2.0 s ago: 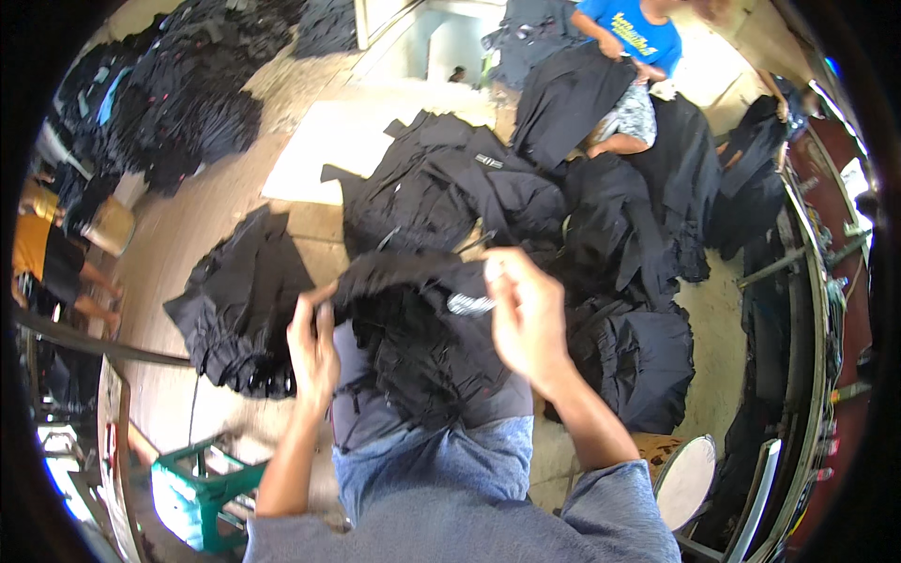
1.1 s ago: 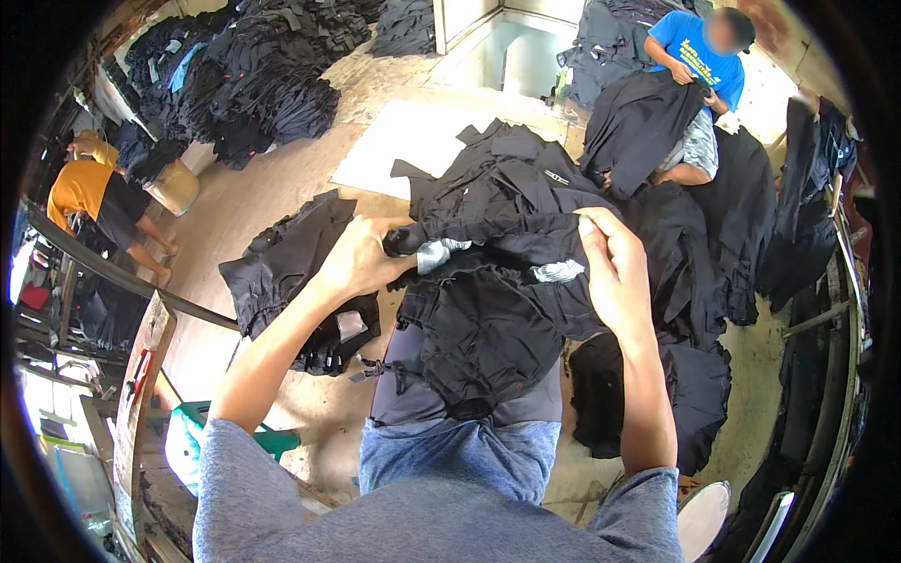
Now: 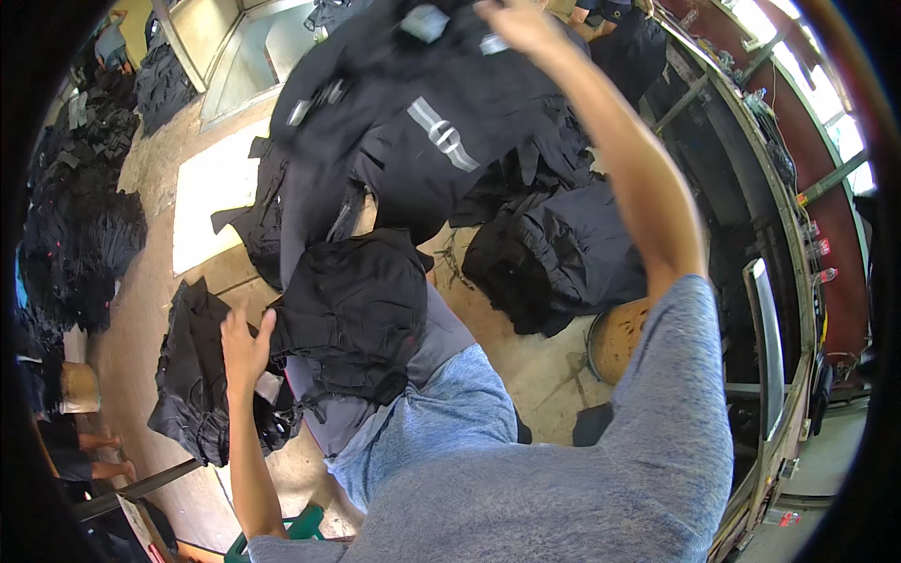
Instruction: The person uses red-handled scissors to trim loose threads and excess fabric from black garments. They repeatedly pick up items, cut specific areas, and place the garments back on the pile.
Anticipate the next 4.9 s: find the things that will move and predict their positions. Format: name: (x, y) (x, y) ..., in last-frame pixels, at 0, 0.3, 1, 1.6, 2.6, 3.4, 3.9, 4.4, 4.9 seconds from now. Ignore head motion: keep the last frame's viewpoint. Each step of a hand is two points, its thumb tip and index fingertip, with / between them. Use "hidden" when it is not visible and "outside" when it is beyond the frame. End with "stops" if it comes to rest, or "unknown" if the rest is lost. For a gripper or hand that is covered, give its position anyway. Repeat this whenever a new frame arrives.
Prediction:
black pants with white buckle print: (422, 99) (605, 50) hidden hidden hidden hidden hidden hidden hidden
small stack of black pants: (352, 317) (352, 317) (342, 308) (360, 289) (404, 233) (424, 302) stops
left hand: (268, 313)/(245, 300) (271, 315)/(272, 320) (276, 332)/(281, 320) (293, 310)/(330, 304) (388, 227)/(423, 234) (398, 346)/(384, 318) (389, 342)/(374, 319) (404, 358)/(381, 324) (402, 359)/(383, 324)
right hand: (484, 8)/(491, 15) (722, 6)/(732, 4) (560, 273)/(561, 243) (359, 350)/(345, 272) (472, 225)/(446, 156) (418, 353)/(414, 325) (413, 348)/(411, 319) (431, 361)/(422, 336) (435, 359)/(434, 336)

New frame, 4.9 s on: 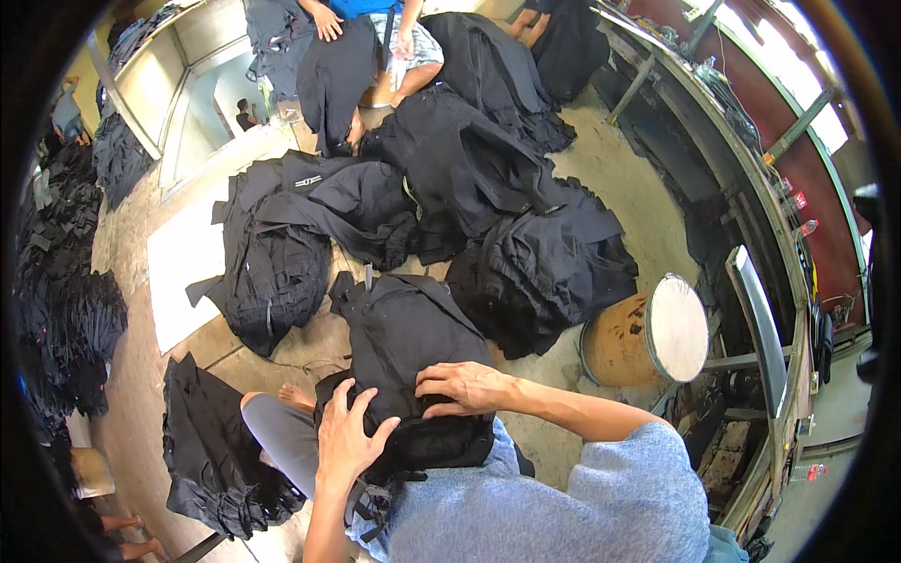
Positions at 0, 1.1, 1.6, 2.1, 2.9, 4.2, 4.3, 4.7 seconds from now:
black pants with white lettering: hidden (365, 359) (358, 358) (370, 290) (662, 98) hidden hidden hidden
black pants with Dior print: hidden hidden hidden hidden hidden (330, 377) (326, 377) (328, 357)
left hand: (396, 423)/(370, 392) (316, 391)/(293, 353) (297, 390)/(292, 375) (269, 360)/(257, 335) (359, 463)/(351, 422) (293, 412)/(277, 392) (287, 406)/(282, 388) (283, 400)/(254, 362)
right hand: (428, 418)/(423, 395) (352, 279)/(347, 274) (356, 280)/(351, 274) (395, 206)/(396, 200) (753, 77)/(759, 71) (312, 332)/(324, 324) (315, 331)/(327, 322) (323, 304)/(337, 297)

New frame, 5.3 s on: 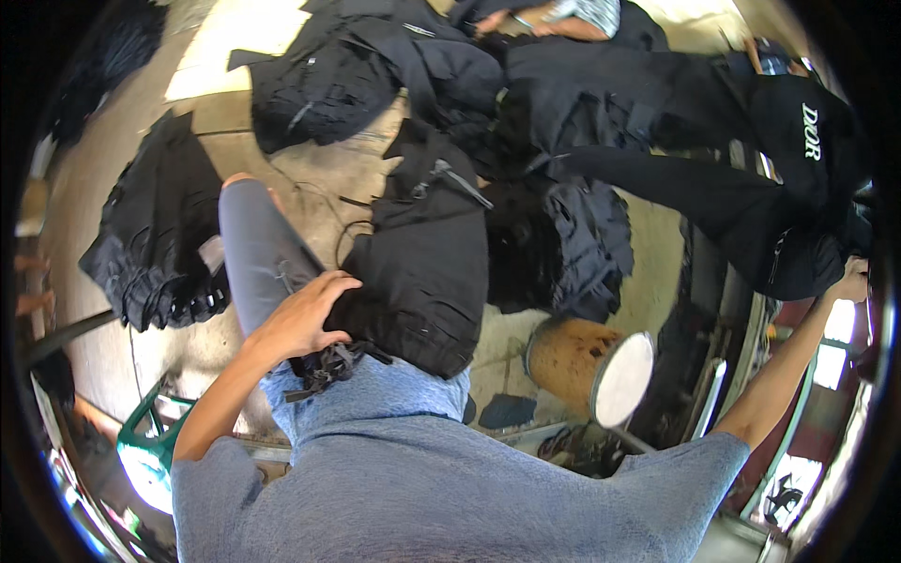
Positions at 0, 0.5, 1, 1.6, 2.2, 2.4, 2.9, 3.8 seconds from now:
black pants with Dior print: (767, 176) (646, 256) hidden hidden hidden hidden hidden hidden
black pants with grey drawstring: (420, 267) (420, 267) (407, 230) (417, 229) (424, 219) (425, 220) (368, 137) (106, 186)
left hand: (344, 342)/(356, 285) (352, 328)/(362, 302) (357, 239)/(349, 226) (366, 246)/(354, 193) (359, 251)/(360, 208) (358, 248)/(362, 205) (258, 115)/(282, 82) (58, 282)/(47, 265)
right hand: (869, 256)/(869, 266) (657, 254)/(666, 236) (403, 254)/(398, 220) (457, 162)/(443, 158) (463, 140)/(453, 138) (460, 145)/(450, 141) (448, 189)/(438, 149) (366, 216)/(372, 207)

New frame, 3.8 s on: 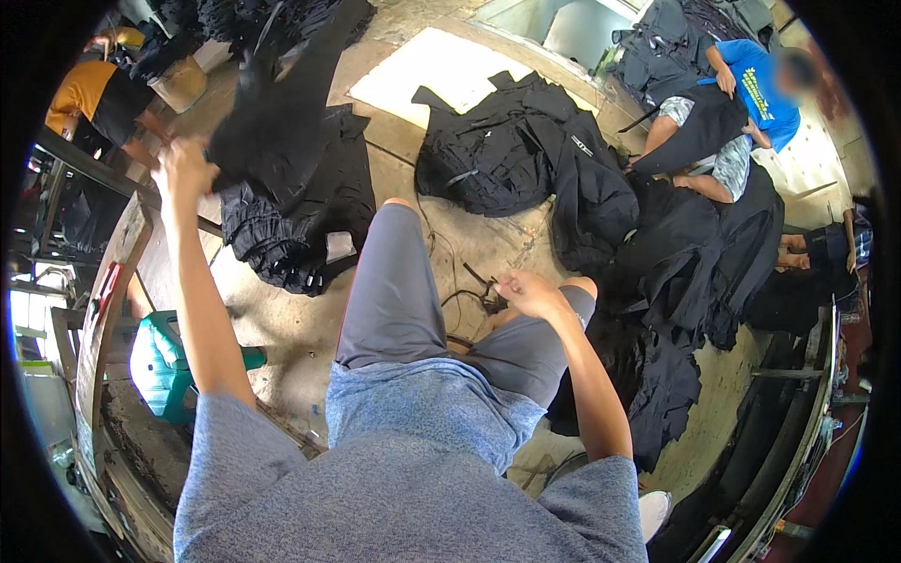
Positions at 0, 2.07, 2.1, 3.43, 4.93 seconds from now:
black pants with grey drawstring: (279, 127) (299, 180) stops
large tied bundle of black pants: (493, 148) (493, 170) (494, 171) (508, 199) (425, 301)
left hand: (203, 161)/(201, 139) (482, 165)/(481, 160) (481, 167)/(478, 160) (507, 125)/(494, 129) (541, 343)/(541, 338)
right hand: (495, 289)/(501, 284) (574, 325)/(572, 316) (573, 324)/(572, 316) (482, 278)/(481, 277) (123, 329)/(118, 292)

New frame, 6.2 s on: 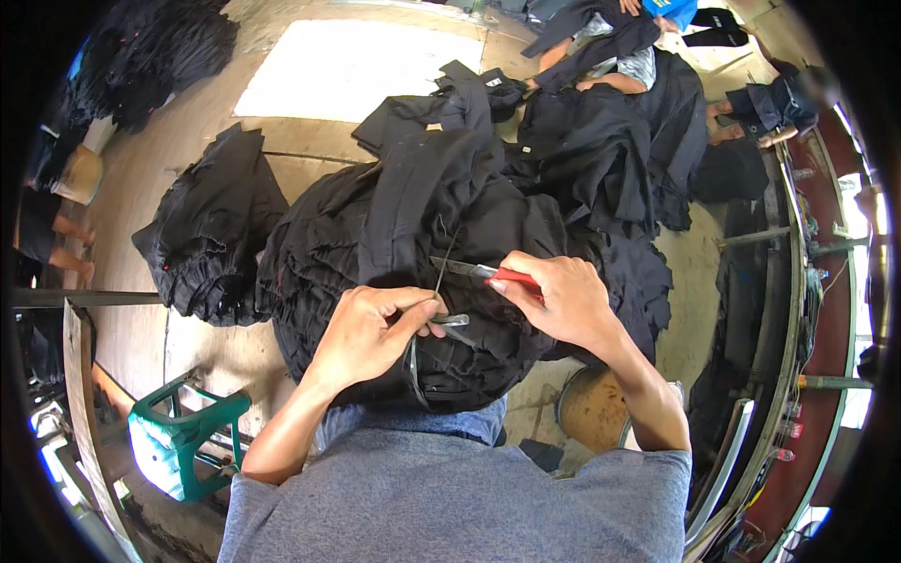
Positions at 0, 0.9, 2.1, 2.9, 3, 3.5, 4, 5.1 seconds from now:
red-handled cutting tool: (489, 273) (727, 505) (713, 512) stops
black pants with pale pocket lining: hidden hidden (460, 158) (528, 118) (582, 102) (824, 228) hidden hidden
black drawstring pants with white logo: hidden hidden hidden hidden hidden (454, 237) (454, 237) (442, 154)
left hand: (434, 305)/(439, 313) (338, 159)/(352, 142) (367, 152)/(381, 121) (396, 104)/(380, 67) (369, 143)/(366, 113) (332, 277)/(362, 216) (355, 243)/(370, 203) (379, 123)/(392, 92)
right hand: (497, 286)/(510, 278) (739, 494)/(732, 492) (511, 118)/(513, 116) (580, 70)/(585, 64) (660, 76)/(662, 74) unknown

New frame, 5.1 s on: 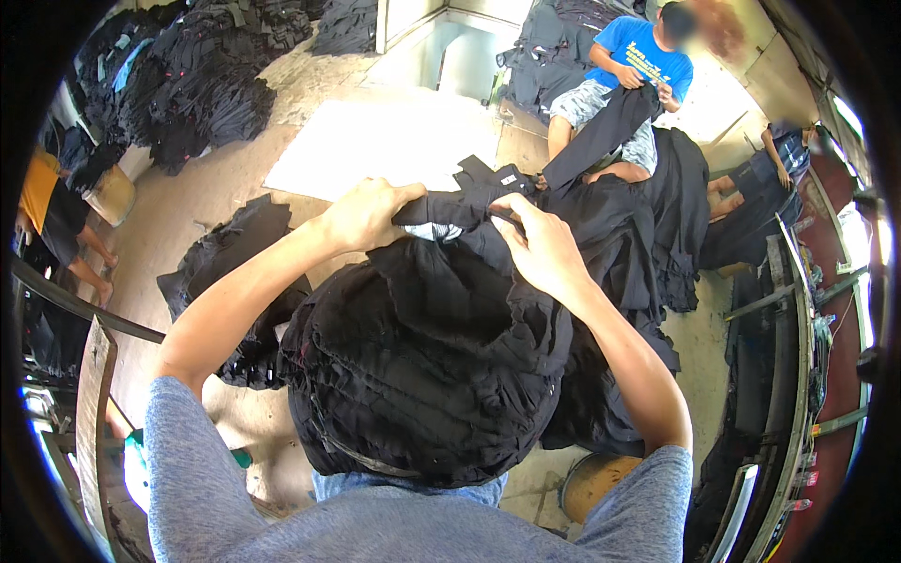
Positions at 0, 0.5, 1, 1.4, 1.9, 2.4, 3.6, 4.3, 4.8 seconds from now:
black drawstring pants with white logo: (458, 260) (481, 271) (634, 242) (809, 289) hidden hidden hidden hidden hidden
black pants with red loop and white tag: hidden hidden hidden (453, 339) (453, 339) (428, 303) (437, 288) (755, 230) (752, 310)
left hand: (403, 232)/(416, 204) (461, 210)/(455, 213) (400, 296)/(410, 264) (341, 383)/(372, 333) (373, 338)/(379, 301) (389, 258)/(406, 233) (439, 219)/(428, 247) (352, 375)/(370, 334) (355, 343)/(365, 314)
right hand: (497, 227)/(500, 209) (529, 226)/(531, 212) (754, 213)/(752, 222) unknown

